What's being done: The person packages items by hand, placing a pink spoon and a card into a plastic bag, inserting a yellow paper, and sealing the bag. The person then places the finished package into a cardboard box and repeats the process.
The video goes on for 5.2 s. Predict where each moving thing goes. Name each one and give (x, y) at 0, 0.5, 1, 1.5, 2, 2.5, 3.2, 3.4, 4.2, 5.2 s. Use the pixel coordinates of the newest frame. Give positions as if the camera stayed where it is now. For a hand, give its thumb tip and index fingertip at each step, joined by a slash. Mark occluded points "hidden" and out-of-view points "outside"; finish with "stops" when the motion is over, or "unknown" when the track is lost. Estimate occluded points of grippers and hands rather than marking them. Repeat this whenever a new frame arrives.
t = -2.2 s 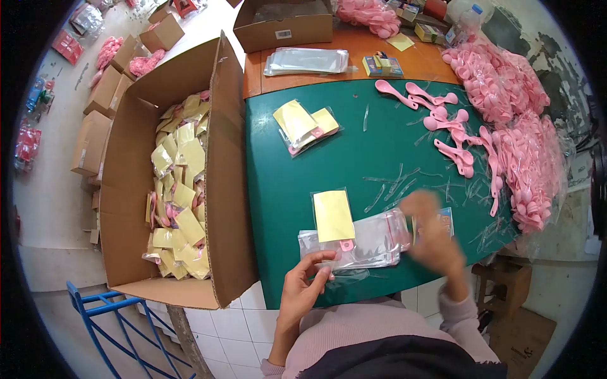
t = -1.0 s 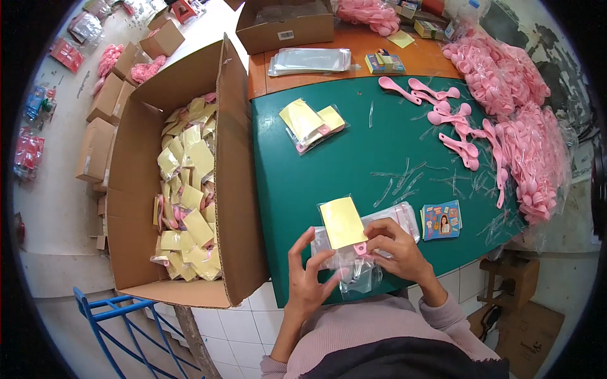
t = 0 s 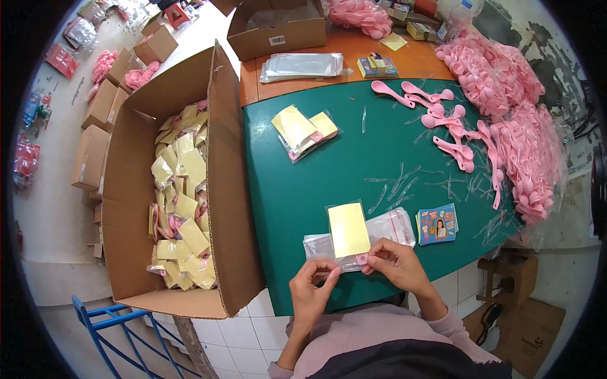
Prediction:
clear packet with yellow card and pink spoon: (349, 234) (354, 231) (335, 158) (310, 99) stops
pink plastic spoon: (392, 93) (392, 93) (392, 93) (390, 113) (416, 210) (415, 211) (377, 226) (384, 219) (350, 229) (376, 254)
clear plastic bag: hidden hidden hidden hidden (363, 241) (352, 226) (374, 221) (376, 217) (356, 216) (383, 245)
picture card with yellow back: (437, 225) (437, 225) (437, 225) (437, 225) (437, 225) (437, 225) (437, 225) (437, 225) (437, 218) (395, 237)
left hand: (338, 270)/(334, 267) (341, 259)/(336, 246) (334, 202)/(326, 170) (372, 235)/(367, 218) (360, 228)/(359, 221) (354, 222)/(352, 202) (369, 216)/(379, 214) (368, 211)/(381, 209) (343, 206)/(359, 203) (382, 239)/(387, 211)
right hand: (368, 259)/(367, 259) (374, 245)/(378, 241) (377, 179)/(371, 154) (406, 120)/(408, 113) (434, 200)/(440, 184) (434, 205)/(445, 193) (424, 217)/(409, 196) (484, 194)/(443, 180) (449, 211)/(451, 200) (399, 240)/(399, 223)

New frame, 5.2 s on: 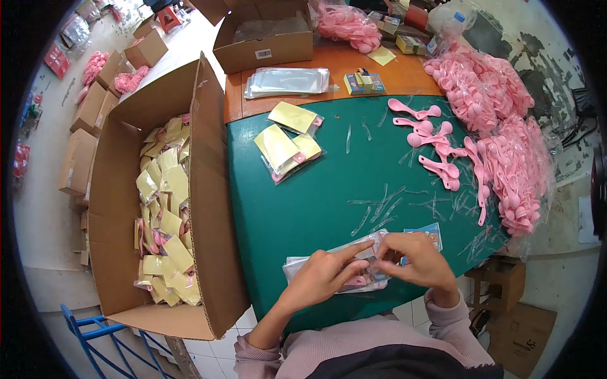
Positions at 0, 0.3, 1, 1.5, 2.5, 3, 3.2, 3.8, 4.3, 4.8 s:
pink plastic spoon: (358, 280) (353, 277) (344, 272) (338, 268) (337, 268) (337, 268) (341, 266) (351, 280) (350, 282) (327, 204)
clear plastic bag: (365, 270) (365, 270) (345, 242) (330, 251) (325, 249) (324, 252) (327, 250) (332, 259) (329, 262) (302, 186)
picture card with yellow back: (377, 261) (365, 265) (338, 233) (327, 238) (324, 240) (321, 240) (323, 239) (330, 254) (326, 257) (298, 181)
left hand: (364, 265)/(369, 237) (361, 272)/(356, 230) (324, 274)/(312, 244) (331, 297)/(305, 260) (313, 296)/(301, 267) (317, 286)/(324, 277) (319, 286)/(327, 281) (329, 293)/(326, 287) (327, 292)/(320, 285) (305, 239)/(284, 202)
right hand: (381, 265)/(381, 249) (377, 267)/(375, 258) (369, 269)/(367, 253) (340, 258)/(334, 234) (321, 308)/(323, 299) (466, 182)/(467, 177) (423, 242)/(427, 212) (358, 283)/(358, 278) (355, 274)/(357, 269) (386, 221)/(381, 199)

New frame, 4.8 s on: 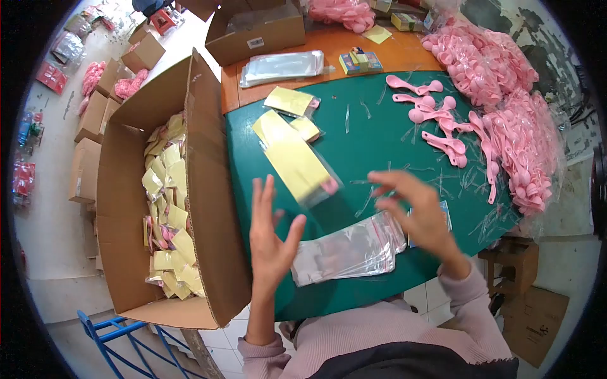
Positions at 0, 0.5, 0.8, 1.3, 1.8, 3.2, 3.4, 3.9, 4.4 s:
pink plastic spoon: (328, 186) (312, 150) stops
clear plastic bag: (301, 169) (285, 148) stops
picture card with yellow back: (296, 164) (281, 146) stops
pink plastic spoon: (446, 141) (449, 135) (477, 115) (400, 228) (393, 238) (376, 240) (371, 244) (370, 247) (375, 225)
clear plastic bag: hidden hidden (353, 248) (337, 259) (322, 267) (338, 279) (340, 278) (339, 274) (331, 262)
left hand: (304, 221)/(280, 185) (350, 244)/(348, 229) (347, 241)/(345, 236) (343, 259)/(344, 241) (321, 254)/(313, 232) (338, 259)/(346, 247) (338, 259)/(345, 248) (337, 261)/(340, 251) (338, 254)/(340, 239)
right hand: (387, 199)/(381, 176) (449, 124)/(446, 116) (496, 111)/(499, 97) (415, 218)/(424, 209) (405, 229)/(417, 225) (402, 220)/(415, 209) (393, 226)/(403, 212) (441, 172)/(440, 166) (407, 213)/(407, 201)

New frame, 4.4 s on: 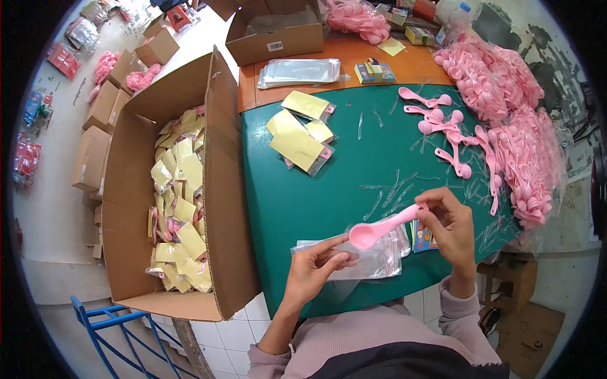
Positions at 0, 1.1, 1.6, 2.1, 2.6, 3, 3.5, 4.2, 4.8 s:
pink plastic spoon: (385, 226) (348, 268) (356, 270) (363, 276) (375, 277) (367, 267) (355, 251) (354, 257) (350, 254)
clear plastic bag: (340, 261) (354, 253) (359, 261) (368, 268) (377, 271) (376, 258) (338, 237) stops
picture card with yellow back: (424, 236) (433, 231) (436, 222) (413, 249) (380, 266) (369, 254) (332, 227) stops
left hand: (347, 253)/(349, 239) (346, 247)/(362, 243) (358, 251)/(372, 249) (367, 259)/(375, 264) (379, 273)/(372, 227) (340, 270)/(328, 227) (324, 277)/(309, 253) (339, 281)/(323, 252) (333, 283)/(328, 261)
right hand: (415, 215)/(415, 204) (441, 228)/(450, 212) (458, 221)/(459, 215) (432, 234)/(431, 226) (386, 269)/(386, 255) (392, 257)/(396, 248) (360, 289)/(353, 271) (361, 296)/(359, 289) (351, 297)/(348, 285)

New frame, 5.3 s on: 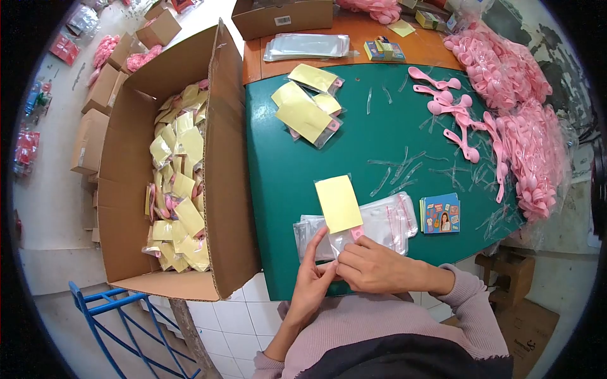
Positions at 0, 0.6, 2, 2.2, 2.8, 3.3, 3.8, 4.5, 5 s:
pink plastic spoon: (358, 232) (354, 230) (355, 243) (354, 244) (365, 240) (383, 193) (349, 139) stops
clear plastic bag: (341, 213) (339, 211) (336, 221) (335, 221) (342, 222) (351, 182) (335, 118) stops
picture card with yellow back: (339, 204) (336, 201) (333, 216) (333, 216) (339, 218) (344, 177) (333, 113) stops
pink plastic spoon: (424, 77) (424, 77) (424, 77) (424, 77) (424, 77) (424, 77) (421, 78) (433, 176) (421, 227)
left hand: (337, 261)/(322, 230) (342, 263)/(348, 253) (331, 254)/(325, 258) (333, 259)/(330, 249) outside outside (312, 270)/(310, 254) (373, 233)/(374, 218) (368, 222)/(364, 217)
right hand: (351, 278)/(348, 269) (413, 223)/(409, 195) (363, 237)/(365, 229) (361, 239)/(358, 226) (373, 235)/(366, 216) (391, 183)/(376, 170) (432, 77)/(432, 74) (454, 178)/(443, 162) (436, 212)/(441, 197)

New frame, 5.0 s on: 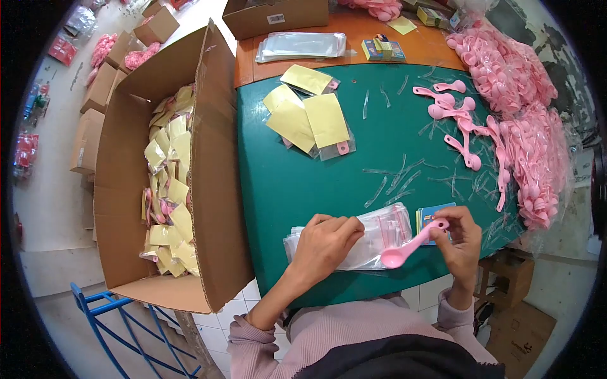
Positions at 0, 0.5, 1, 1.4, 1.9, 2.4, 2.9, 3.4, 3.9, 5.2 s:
pink plastic spoon: (414, 244) (415, 217) (402, 222) (395, 231) (377, 242) (333, 258) (346, 266) (362, 278) (358, 264) (359, 241)
clear plastic bag: (363, 240) (344, 240) (341, 251) (338, 253) (352, 252) (343, 230) (352, 247) (368, 263) (373, 251) (346, 221)
picture card with yellow back: (432, 218) (432, 218) (432, 218) (435, 222) (437, 224) (439, 226) (416, 231) (379, 263) (377, 251) (343, 212)
left hand: (360, 236)/(356, 231) (351, 234)/(344, 219) (350, 240)/(345, 220) (349, 242)/(344, 218) (357, 244)/(362, 238) (334, 227)/(352, 228) (354, 240)/(368, 241) (372, 264)/(369, 221) (333, 267)/(333, 218) (330, 259)/(328, 235)
right hand: (431, 228)/(438, 213) (438, 215)/(454, 203) (423, 215)/(441, 203) (421, 220)/(441, 207) (395, 233)/(408, 217) (451, 226)/(462, 210) (445, 217)/(455, 204) (380, 267)/(382, 251) (391, 252)/(398, 242) (424, 259)/(425, 246)

